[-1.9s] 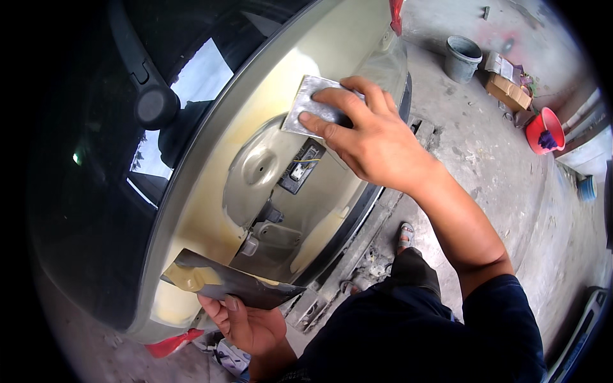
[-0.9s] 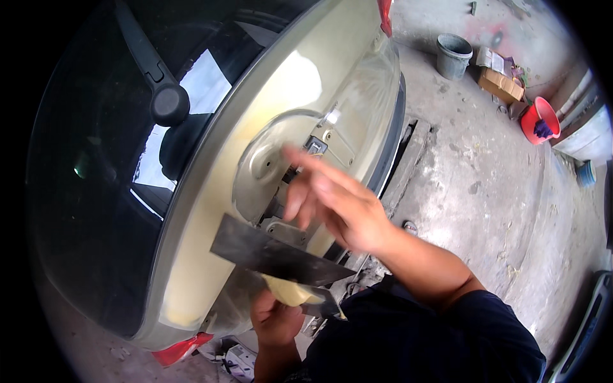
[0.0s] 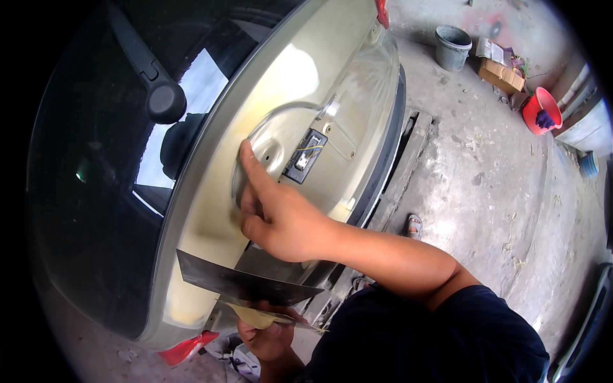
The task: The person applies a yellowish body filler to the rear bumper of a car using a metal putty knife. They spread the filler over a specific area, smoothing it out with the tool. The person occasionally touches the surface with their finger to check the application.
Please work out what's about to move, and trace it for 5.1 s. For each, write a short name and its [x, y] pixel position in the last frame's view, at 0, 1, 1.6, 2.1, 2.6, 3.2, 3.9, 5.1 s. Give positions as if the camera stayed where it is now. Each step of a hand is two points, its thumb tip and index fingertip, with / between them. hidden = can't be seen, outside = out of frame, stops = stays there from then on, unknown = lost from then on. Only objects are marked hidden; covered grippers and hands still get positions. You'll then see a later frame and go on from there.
small metal putty knife: [241, 282] [375, 265] [355, 269] [322, 267] [291, 289] [290, 290] [324, 250] [242, 199]
wide metal spreader with yellow filler: [268, 315] [253, 279] [309, 267] [298, 309] [306, 318] [302, 325] [271, 290] [265, 304]
left hand: [269, 326]/[256, 299] [268, 306]/[234, 272] [302, 289]/[303, 273] [288, 318]/[289, 294] [298, 325]/[292, 305] [294, 330]/[290, 307] [274, 309]/[264, 276] [271, 323]/[253, 300]
right hand: [250, 222]/[253, 147] [394, 269]/[386, 237] [377, 288]/[363, 261] [365, 268]/[334, 270] [285, 215]/[265, 160] [298, 270]/[308, 269] [338, 288]/[323, 237] [271, 228]/[235, 210]

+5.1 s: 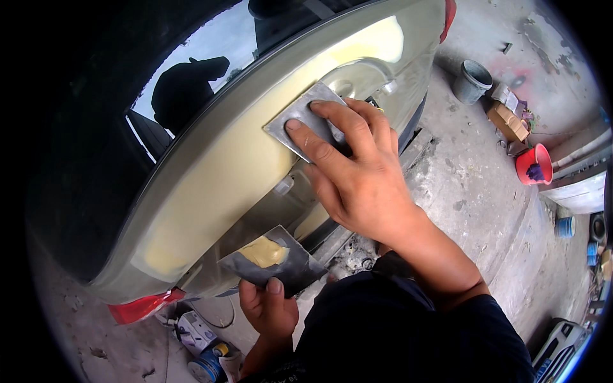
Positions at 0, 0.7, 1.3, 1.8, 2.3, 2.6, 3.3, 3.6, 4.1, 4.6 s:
small metal putty knife: [308, 124] [304, 126] [306, 133] [319, 157] [352, 213] [331, 234] [420, 168] [449, 68] [416, 26] [408, 30]
wide metal spreader with yellow filler: [272, 261] [269, 257] [267, 257] [261, 251] [242, 251] [246, 247] [333, 215] [367, 197] [386, 184] [381, 181]
left hand: [274, 286]/[258, 255] [270, 279]/[254, 250] [268, 279]/[251, 248] [262, 278]/[241, 245] [253, 282]/[222, 247] [258, 279]/[229, 244] [355, 244]/[324, 210] [379, 224]/[349, 196] [391, 207]/[376, 181] [385, 203]/[369, 177]
right hand: [322, 168]/[300, 132] [317, 175]/[293, 136] [320, 182]/[297, 140] [334, 213]/[310, 175] [365, 255]/[345, 234] [359, 271]/[336, 255] [434, 203]/[428, 177] [459, 100]/[452, 68] [431, 57]/[418, 25] [421, 62]/[409, 31]

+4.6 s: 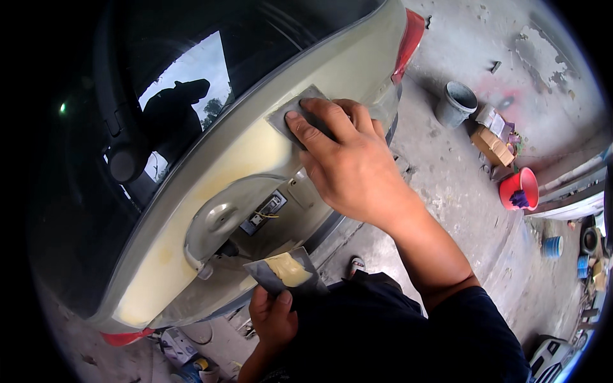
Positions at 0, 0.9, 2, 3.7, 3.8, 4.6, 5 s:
small metal putty knife: [301, 118] [304, 176] [280, 180] [318, 147] [316, 130] [297, 190] [310, 202]
wide metal spreader with yellow filler: [285, 274] [263, 278] [250, 284] [224, 281] [228, 281] [233, 271] [226, 272]
left hand: [285, 296]/[275, 269] [262, 299]/[252, 270] [251, 304]/[240, 274] [227, 305]/[203, 273] [229, 305]/[205, 273] [233, 294]/[213, 261] [230, 297]/[206, 259]
right hand: [317, 158]/[301, 120] [299, 210]/[297, 174] [283, 220]/[276, 182] [322, 182]/[320, 141] [320, 172]/[318, 130] [298, 228]/[293, 194] [327, 232]/[315, 204]

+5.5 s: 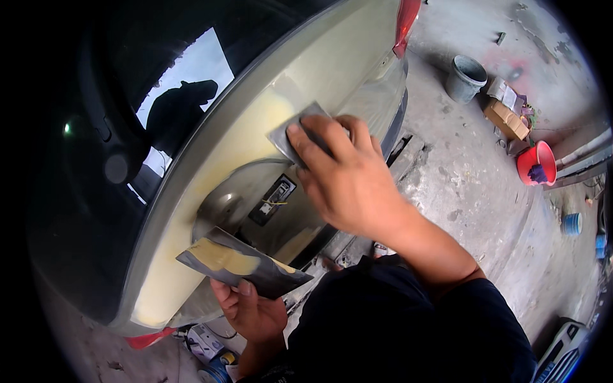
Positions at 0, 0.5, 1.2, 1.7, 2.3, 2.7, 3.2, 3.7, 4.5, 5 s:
small metal putty knife: [302, 136] [307, 259] [293, 100] [292, 168] [284, 171] [319, 113] [322, 141] [316, 161] [326, 211] [326, 162]
wide metal spreader with yellow filler: [242, 263] [242, 250] [240, 265] [236, 261] [235, 266] [238, 266] [236, 262] [238, 264] [238, 245] [213, 266]
left hand: [245, 287]/[222, 254] [253, 279]/[229, 245] [244, 288]/[217, 257] [236, 284]/[213, 253] [236, 289]/[214, 258] [239, 290]/[215, 259] [238, 285]/[216, 254] [237, 285]/[214, 256] [247, 275]/[216, 247] [227, 291]/[188, 267]
right hand: [313, 173]/[300, 131] [345, 281]/[317, 251] [303, 133]/[295, 86] [294, 206]/[287, 166] [291, 210]/[279, 168] [322, 151]/[320, 108] [324, 181]/[320, 141] [321, 196]/[318, 156] [345, 248]/[329, 220] [337, 201]/[326, 171]

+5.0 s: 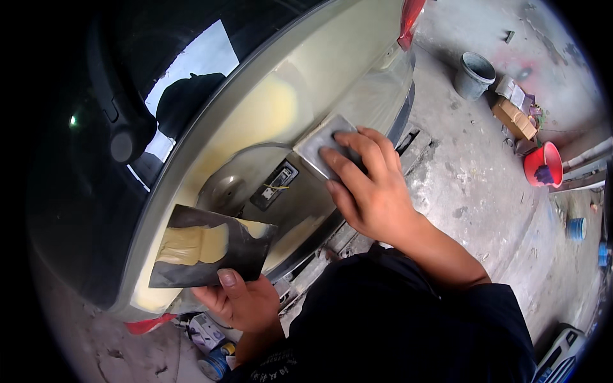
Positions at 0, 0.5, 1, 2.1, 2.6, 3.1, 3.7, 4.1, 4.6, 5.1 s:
small metal putty knife: [329, 148] [302, 145] [308, 144] [330, 137] [318, 133] [292, 118] [301, 166] [325, 150] [302, 168] [298, 135]
wide metal spreader with yellow filler: [213, 248] [222, 248] [226, 248] [234, 238] [237, 239] [235, 242] [235, 239] [232, 238] [233, 238] [232, 243]
left hand: [226, 274]/[188, 249] [232, 273]/[198, 246] [234, 273]/[200, 245] [242, 266]/[212, 234] [243, 267]/[213, 230] [239, 269]/[211, 236] [237, 263]/[213, 230] [238, 265]/[210, 229] [233, 263]/[208, 231] [236, 270]/[207, 235]
right hand: [339, 188]/[328, 156] [311, 184]/[294, 153] [317, 186]/[300, 152] [339, 172]/[320, 146] [336, 173]/[319, 137] [296, 156]/[287, 110] [303, 206]/[294, 165] [334, 186]/[326, 148] [305, 211]/[300, 165] [321, 178]/[302, 151]

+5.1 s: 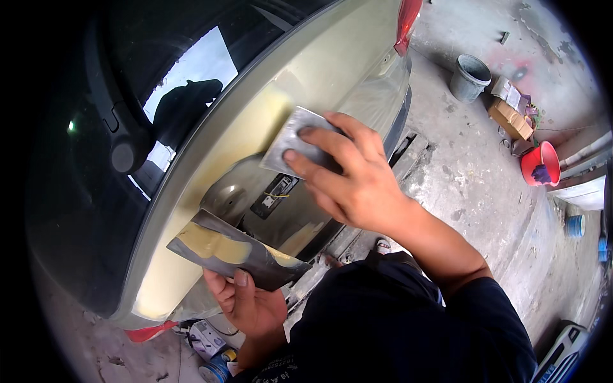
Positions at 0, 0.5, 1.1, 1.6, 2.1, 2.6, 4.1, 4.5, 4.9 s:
small metal putty knife: [300, 144] [309, 149] [314, 159] [323, 154] [324, 154] [331, 197] [328, 204] [414, 185] [430, 259]
wide metal spreader with yellow filler: [236, 251] [234, 251] [235, 248] [234, 250] [238, 249] [237, 249] [263, 232] [303, 214] [371, 213]
left hand: [240, 278]/[210, 244] [239, 276]/[210, 244] [240, 276]/[211, 241] [239, 275]/[212, 243] [242, 273]/[216, 241] [241, 274]/[214, 240] [266, 259]/[239, 226] [301, 240]/[280, 203] [367, 230]/[364, 197]
right hand: [323, 186]/[304, 160] [325, 183]/[304, 161] [337, 197]/[320, 177] [335, 183]/[323, 167] [336, 185]/[321, 170] [347, 228]/[334, 206] [369, 245]/[339, 211] [429, 184]/[407, 165] [431, 237]/[410, 226]

